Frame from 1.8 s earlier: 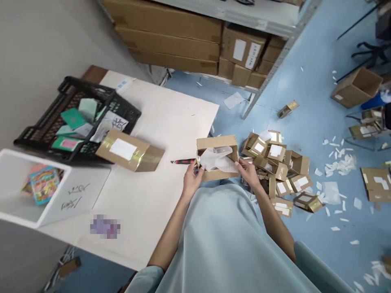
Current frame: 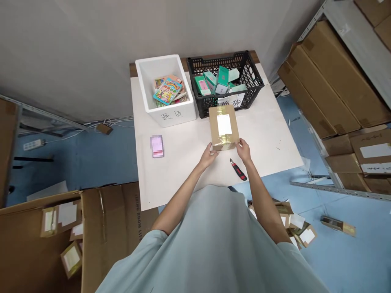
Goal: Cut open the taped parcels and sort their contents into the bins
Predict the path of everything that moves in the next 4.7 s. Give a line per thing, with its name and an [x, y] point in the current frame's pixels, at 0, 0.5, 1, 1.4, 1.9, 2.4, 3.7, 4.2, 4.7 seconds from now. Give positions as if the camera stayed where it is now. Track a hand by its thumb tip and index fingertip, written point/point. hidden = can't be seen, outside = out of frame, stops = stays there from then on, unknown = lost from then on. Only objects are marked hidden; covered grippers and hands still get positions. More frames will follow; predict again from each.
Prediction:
taped cardboard parcel with white labels: [224, 128] [209, 141] [206, 147] [208, 162] [209, 168] [208, 160] [219, 152] [213, 154] [192, 158]
left hand: [220, 150]/[211, 140] [194, 156]/[182, 150] [201, 168]/[189, 160] [193, 174]/[178, 169] [185, 176]/[184, 175] [190, 176]/[185, 173] [224, 165]/[219, 151] [210, 165]/[200, 156] [175, 166]/[174, 168]
right hand: [234, 140]/[234, 137] [222, 150]/[226, 143] [227, 145]/[227, 137] [233, 163]/[230, 155] [233, 168]/[229, 164] [233, 165]/[230, 162] unknown

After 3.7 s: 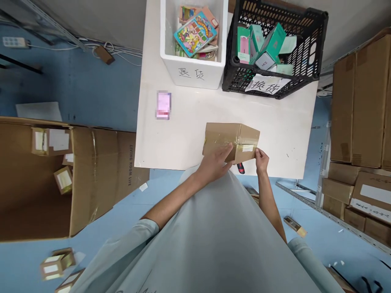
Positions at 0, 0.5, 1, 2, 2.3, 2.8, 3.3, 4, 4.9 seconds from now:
taped cardboard parcel with white labels: [232, 142] [224, 140] [201, 137] [216, 153] [216, 150] [227, 148] [253, 155] [252, 153] [251, 152]
red and black utility knife: [241, 167] [241, 167] [241, 167] [241, 167] [241, 167] [253, 162] [280, 155] [242, 156] [284, 154]
left hand: [233, 161]/[234, 144] [218, 155]/[210, 140] [179, 141]/[177, 141] [195, 164]/[190, 162] [196, 157]/[193, 153] [207, 149]/[206, 147] [233, 157]/[231, 151] [233, 157]/[233, 150] [231, 155]/[232, 148]

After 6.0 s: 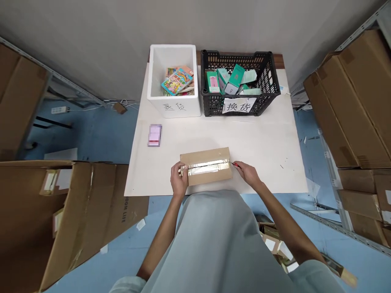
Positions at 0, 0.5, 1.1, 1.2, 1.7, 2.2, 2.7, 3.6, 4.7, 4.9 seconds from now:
taped cardboard parcel with white labels: [206, 166] [196, 168] [219, 160] [227, 158] [229, 157] stops
red and black utility knife: [237, 166] [228, 169] [246, 163] [254, 158] [244, 165] [219, 172] [216, 170] [219, 186] [223, 180] [222, 181]
left hand: [187, 166]/[186, 165] [170, 171]/[170, 170] [200, 170]/[200, 160] [208, 170]/[210, 161] [212, 150]/[211, 146] [211, 154]/[209, 151] stops
right hand: [236, 166]/[233, 167] [227, 163]/[227, 167] [244, 157]/[241, 157] [249, 156]/[247, 155] [242, 168]/[242, 160] [217, 173]/[215, 165] [216, 171]/[216, 163] [224, 193]/[220, 184] [223, 182]/[221, 178] [223, 183]/[221, 178]

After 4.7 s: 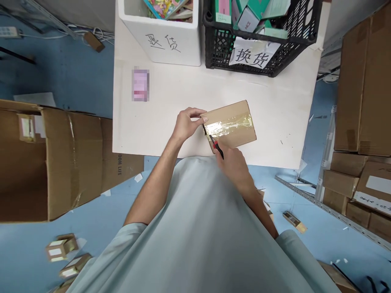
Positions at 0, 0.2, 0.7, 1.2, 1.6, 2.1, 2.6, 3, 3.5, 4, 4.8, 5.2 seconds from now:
taped cardboard parcel with white labels: [229, 127] [229, 127] [228, 130] [230, 129] [207, 133] [203, 133] [199, 135] [201, 134] [200, 135] [203, 135] [165, 136] [160, 138]
red and black utility knife: [218, 148] [216, 149] [208, 151] [263, 133] [237, 142] [234, 141] [228, 138] [229, 151] [228, 137] [228, 137] [203, 154] [210, 144]
left hand: [208, 119]/[206, 115] [208, 119]/[206, 115] [209, 120]/[204, 116] [208, 118]/[205, 112] [197, 122]/[190, 112] [222, 133]/[226, 128] [223, 134]/[226, 129] [221, 132]/[225, 129] [222, 134]/[227, 129] [221, 136]/[227, 127] [159, 140]/[168, 130] [143, 144]/[140, 131]
right hand: [217, 150]/[215, 146] [217, 152]/[215, 146] [216, 153]/[207, 145] [261, 134]/[258, 130] [235, 142]/[232, 139] [232, 143]/[231, 134] [226, 145]/[233, 132] [232, 160]/[234, 148] [228, 143]/[233, 131] [229, 146]/[232, 138] [195, 147]/[199, 154] [204, 136]/[208, 142]

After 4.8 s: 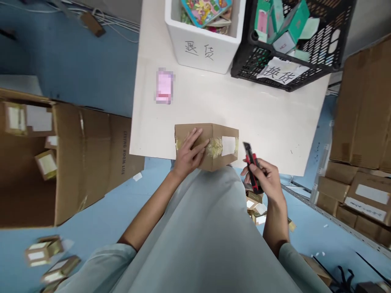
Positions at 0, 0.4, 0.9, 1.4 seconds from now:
taped cardboard parcel with white labels: [208, 146] [204, 148] [253, 148] [258, 146]
red and black utility knife: [252, 168] [239, 153] [281, 158] [249, 148]
left hand: [203, 150]/[210, 141] [189, 154]/[184, 140] [234, 149]/[231, 139] [237, 148]/[236, 138]
right hand: [248, 161]/[243, 166] [236, 146]/[235, 150] [280, 152]/[275, 153] [250, 152]/[246, 146]

